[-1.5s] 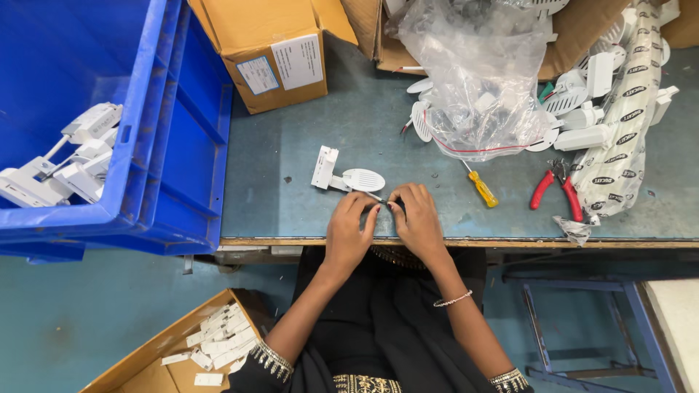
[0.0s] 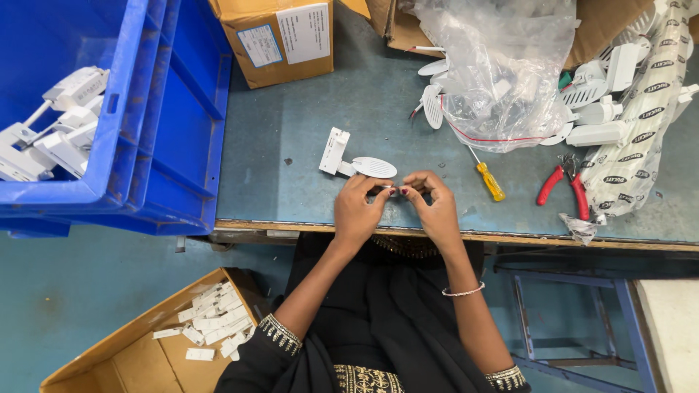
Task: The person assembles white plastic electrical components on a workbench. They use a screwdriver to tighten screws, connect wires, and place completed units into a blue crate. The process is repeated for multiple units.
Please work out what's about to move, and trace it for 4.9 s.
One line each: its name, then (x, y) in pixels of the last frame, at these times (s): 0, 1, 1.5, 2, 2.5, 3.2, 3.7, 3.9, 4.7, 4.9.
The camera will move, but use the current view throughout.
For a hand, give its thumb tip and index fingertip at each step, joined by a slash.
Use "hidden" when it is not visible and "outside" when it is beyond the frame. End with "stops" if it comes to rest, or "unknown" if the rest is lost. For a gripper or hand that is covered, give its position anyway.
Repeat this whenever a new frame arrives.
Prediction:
white rectangular driver module: hidden hidden hidden hidden hidden hidden hidden hidden (467, 20) (450, 117)
clear plastic zip bag: (502, 68) (502, 68) (502, 68) (502, 68) (502, 68) (502, 68) (502, 68) (508, 55) (536, 31) (522, 73)
right hand: (404, 189)/(406, 182) (398, 197)/(395, 192) (401, 194)/(402, 196) (401, 195)/(401, 194) (406, 189)/(407, 188) (413, 189)/(400, 182) (422, 130)/(414, 102) (435, 63)/(430, 34) (461, 38)/(465, 4) (482, 126)/(500, 98)

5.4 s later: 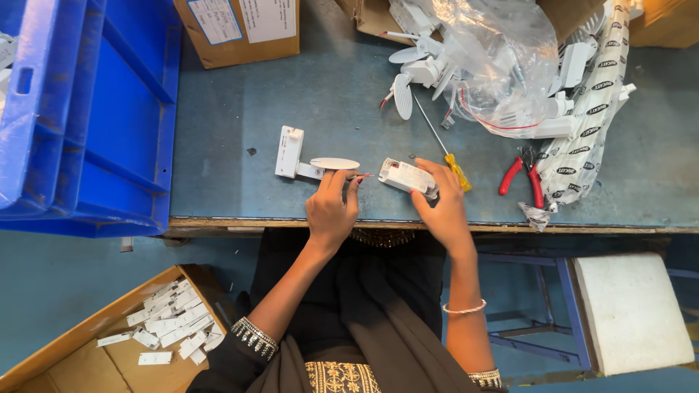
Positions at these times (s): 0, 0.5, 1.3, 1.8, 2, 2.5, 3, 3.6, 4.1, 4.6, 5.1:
white track adapter with oval vented plate: (312, 168) (313, 167) (323, 170) (324, 169) (323, 167) (327, 168) (328, 168) (329, 168) (325, 166) (330, 164) (332, 162)
white rectangular driver module: (407, 178) (399, 170) (395, 197) stops
yellow-handled screwdriver: (448, 156) (448, 156) (455, 156) (539, 197) (479, 191) (448, 183) (443, 180) (436, 173) (436, 171) (433, 170) (448, 174)
left hand: (357, 178)/(353, 174) (360, 178)/(357, 174) (372, 188)/(369, 180) (372, 189)/(368, 183) (373, 190)/(367, 181) (374, 189)/(370, 181) (376, 188)/(372, 181) stops
right hand: (413, 191)/(424, 160) (413, 183)/(396, 155) (466, 178)/(475, 167) (659, 210)/(599, 212) (615, 186)/(540, 214) (552, 153)/(502, 195) (542, 142)/(502, 188) (516, 132)/(492, 178) (513, 131)/(487, 175) (504, 128)/(479, 174) (529, 134)/(500, 178)

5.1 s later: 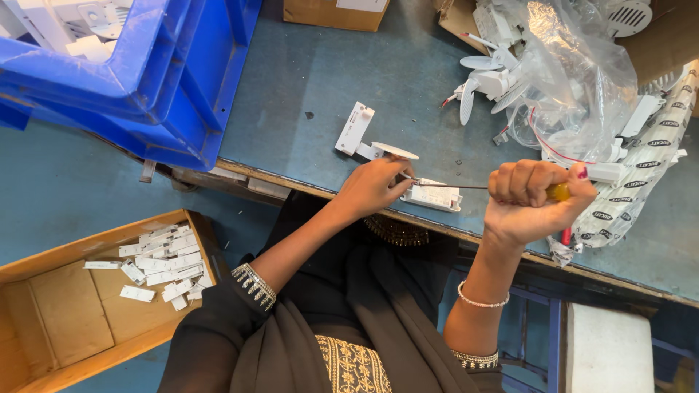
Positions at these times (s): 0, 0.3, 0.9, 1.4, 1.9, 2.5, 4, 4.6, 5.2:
yellow-handled screwdriver: (496, 189) (488, 187) (487, 189) (484, 186) (485, 185) (480, 185) (486, 181) (489, 183) (482, 177)
right hand: (586, 171)/(540, 206) (570, 166)/(527, 204) (571, 169)/(527, 207) (564, 167)/(520, 205) (560, 167)/(518, 202) (555, 164)/(514, 200) (571, 157)/(525, 197) (584, 159)/(535, 198) (568, 151)/(523, 193)

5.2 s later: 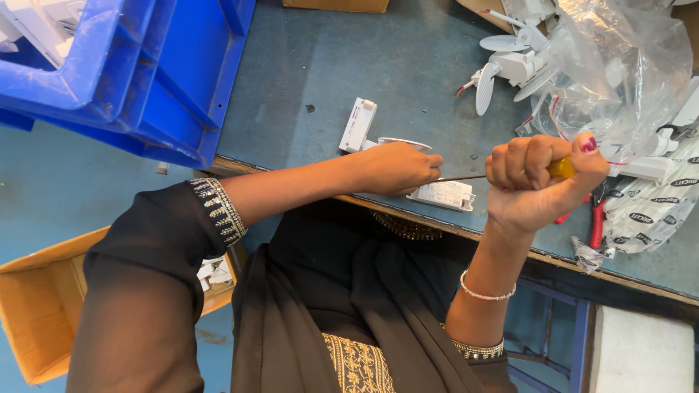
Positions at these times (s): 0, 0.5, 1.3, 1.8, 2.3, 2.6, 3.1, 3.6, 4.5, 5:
white track adapter with oval vented plate: (371, 141) (378, 144) (373, 146) (373, 150) (376, 149) (376, 150) (378, 150) (378, 151) stops
yellow-handled screwdriver: (497, 175) (563, 199) (508, 199) stops
small white terminal cover: (522, 127) (522, 127) (522, 127) (522, 127) (522, 127) (525, 145) (528, 161) (511, 161) (438, 165) (412, 179)
left hand: (421, 181)/(419, 178) (412, 185)/(420, 172) (407, 180)/(414, 171) (404, 184)/(405, 176) (410, 185)/(410, 177) (412, 186)/(410, 177) (413, 185)/(410, 177) (411, 187)/(409, 178) (415, 187)/(413, 174) (418, 187)/(417, 175)
right hand: (599, 147)/(545, 191) (644, 218)/(599, 218) (420, 200)/(434, 171) (424, 206)/(434, 177) (521, 136)/(524, 120) (532, 150)/(532, 136) (533, 171)/(537, 149) (522, 162)/(524, 158) (459, 180)/(465, 160) (435, 194)/(437, 171)

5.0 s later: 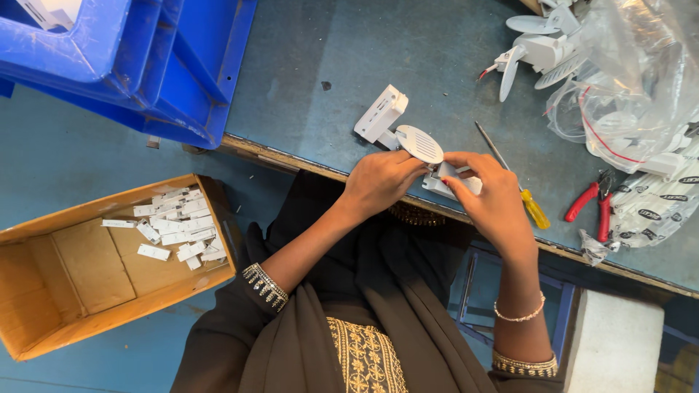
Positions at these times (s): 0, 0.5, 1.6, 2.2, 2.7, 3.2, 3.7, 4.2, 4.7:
white track adapter with oval vented plate: (393, 135) (395, 139) (397, 140) (392, 130) (397, 119) (399, 117) (402, 117) (396, 123) (395, 124)
white rectangular driver module: (451, 184) (452, 186) (447, 191) (440, 177) (446, 161) (447, 155) (451, 158) (446, 163) (445, 164)
left hand: (427, 172)/(427, 161) (428, 176)/(428, 167) (430, 176)/(431, 166) (429, 168)/(429, 156) (428, 160)/(431, 144) (430, 161)/(438, 138) (440, 169)/(436, 146) (437, 170)/(437, 144) (436, 168)/(431, 151)
right hand: (445, 180)/(448, 157) (446, 182)/(450, 165) (444, 181)/(462, 154) (441, 178)/(446, 156) (437, 170)/(445, 152) (442, 168)/(450, 145) (441, 169)/(451, 147) (433, 172)/(447, 153) (433, 173)/(443, 156)

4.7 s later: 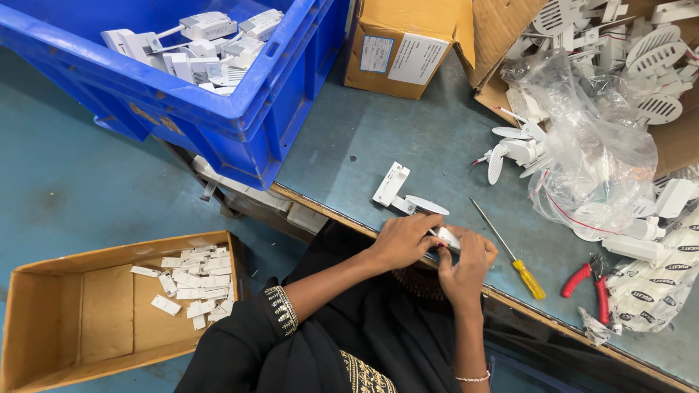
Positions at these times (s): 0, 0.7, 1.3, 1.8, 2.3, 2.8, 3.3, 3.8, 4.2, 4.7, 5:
white track adapter with oval vented plate: (406, 201) (406, 201) (433, 170) outside hidden hidden hidden hidden hidden hidden hidden
white rectangular driver module: (450, 239) (449, 238) (486, 121) hidden hidden hidden hidden hidden hidden hidden hidden
left hand: (442, 241)/(438, 226) (434, 239)/(439, 220) (425, 140)/(427, 145) outside (244, 37)/(223, 14) (257, 57)/(255, 45) (249, 4)/outside outside (340, 16)/outside (299, 21)/outside (370, 83)/outside
right hand: (439, 246)/(447, 231) (441, 248)/(450, 227) (500, 239)/(487, 234) (477, 234)/(467, 235) (469, 149)/(492, 125) (392, 134)/(414, 115) (396, 132)/(417, 112) (395, 133)/(416, 114) stops

